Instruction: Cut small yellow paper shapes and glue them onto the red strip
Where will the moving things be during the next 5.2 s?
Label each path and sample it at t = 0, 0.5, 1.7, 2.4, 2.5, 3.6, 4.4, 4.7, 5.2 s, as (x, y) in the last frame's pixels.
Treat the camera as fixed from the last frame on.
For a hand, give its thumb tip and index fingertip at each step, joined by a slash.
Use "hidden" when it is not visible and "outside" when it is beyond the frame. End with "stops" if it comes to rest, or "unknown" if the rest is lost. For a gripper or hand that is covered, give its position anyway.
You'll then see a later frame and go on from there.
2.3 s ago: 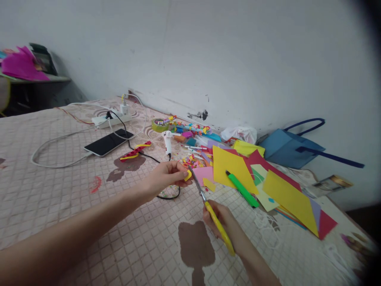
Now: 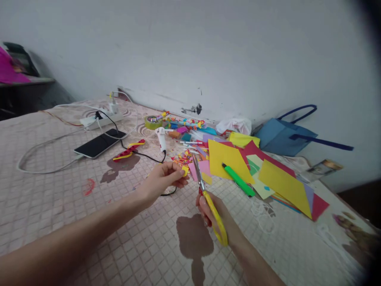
scissors with yellow and red handles: (205, 196) (201, 201) (201, 201) (200, 201) (200, 201) (202, 201) (216, 190) stops
small yellow paper shape: (185, 171) (182, 166) (182, 166) (181, 165) (181, 165) (181, 165) (193, 191) (195, 198) (190, 181)
left hand: (188, 171)/(182, 176) (185, 167)/(181, 172) (184, 167)/(181, 172) (181, 164)/(179, 168) (181, 164)/(179, 168) (182, 164)/(179, 167) (195, 188)/(190, 193) (198, 197)/(194, 201) (193, 181)/(187, 186)
right hand: (197, 198)/(199, 208) (191, 204)/(199, 215) (193, 206)/(200, 214) (191, 205)/(200, 214) (191, 205)/(200, 214) (191, 205)/(201, 215) (199, 197)/(200, 195) (199, 197)/(201, 194) (206, 190)/(202, 200)

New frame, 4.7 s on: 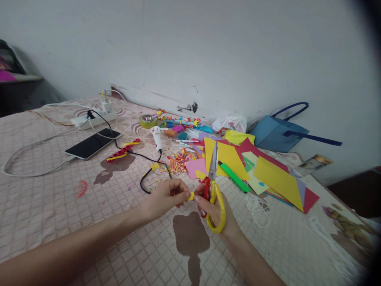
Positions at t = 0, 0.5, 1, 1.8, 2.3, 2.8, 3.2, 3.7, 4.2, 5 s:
scissors with yellow and red handles: (212, 188) (212, 188) (198, 196) (196, 199) (197, 198) (198, 196) (199, 194) (208, 187) stops
small yellow paper shape: (191, 196) (185, 180) (177, 166) (177, 165) (177, 165) (177, 166) (179, 169) (189, 190) (190, 200) (190, 198)
left hand: (194, 196)/(189, 199) (189, 179)/(182, 185) (179, 167)/(175, 171) (180, 168)/(176, 171) (180, 168)/(176, 171) (180, 168)/(176, 171) (182, 170)/(177, 174) (192, 193)/(185, 194) (195, 205)/(189, 205) (193, 197)/(188, 199)
right hand: (195, 195)/(197, 192) (201, 188)/(198, 198) (189, 199)/(196, 211) (188, 203)/(197, 213) (189, 203)/(197, 211) unknown

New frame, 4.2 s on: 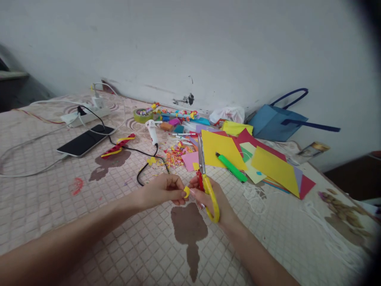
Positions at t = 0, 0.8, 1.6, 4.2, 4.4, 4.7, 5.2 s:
scissors with yellow and red handles: (205, 179) (203, 177) (197, 184) hidden (194, 190) stops
small yellow paper shape: (186, 191) (186, 190) (177, 164) (170, 157) stops
left hand: (190, 196)/(185, 197) (188, 188)/(184, 191) (178, 165)/(173, 168) (173, 158)/(171, 162) (172, 157)/(169, 160) stops
right hand: (189, 190)/(192, 184) (189, 189)/(192, 184) (188, 187)/(191, 195) unknown

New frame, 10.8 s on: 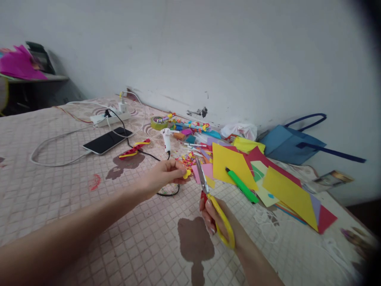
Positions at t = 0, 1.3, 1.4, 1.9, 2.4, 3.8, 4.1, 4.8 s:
scissors with yellow and red handles: (210, 199) (214, 192) (219, 191) (215, 192) (204, 203) (207, 204) (212, 197) (220, 187)
small yellow paper shape: (188, 174) (197, 204) (200, 202) (199, 198) (188, 168) (188, 168) (187, 167) (192, 188)
left hand: (190, 172)/(185, 175) (202, 201)/(194, 201) (202, 200)/(194, 202) (201, 198)/(194, 199) (189, 168)/(185, 171) (188, 168)/(184, 170) (188, 167)/(183, 170) (194, 188)/(189, 191)
right hand: (203, 201)/(203, 211) (199, 203)/(203, 200) (202, 200)/(205, 198) (200, 200)/(204, 201) (195, 205)/(200, 217) (197, 206)/(204, 216) unknown

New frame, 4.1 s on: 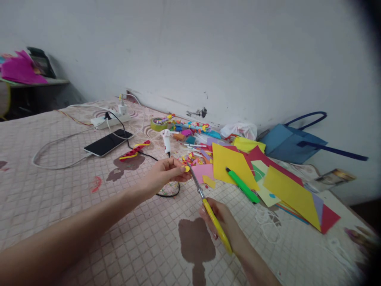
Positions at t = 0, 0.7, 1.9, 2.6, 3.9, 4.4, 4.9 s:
scissors with yellow and red handles: (212, 198) (221, 188) stops
small yellow paper shape: (187, 168) (192, 189) (198, 201) (196, 202) (194, 196) (191, 200) (189, 203)
small yellow paper shape: (166, 169) (166, 169) (166, 169) (166, 169) (192, 202) (191, 204) (189, 206)
left hand: (188, 168)/(182, 171) (194, 189)/(189, 192) (198, 202)/(196, 196) (195, 206)/(197, 199) (197, 197)/(191, 203) (196, 199)/(189, 204) (194, 197)/(188, 204)

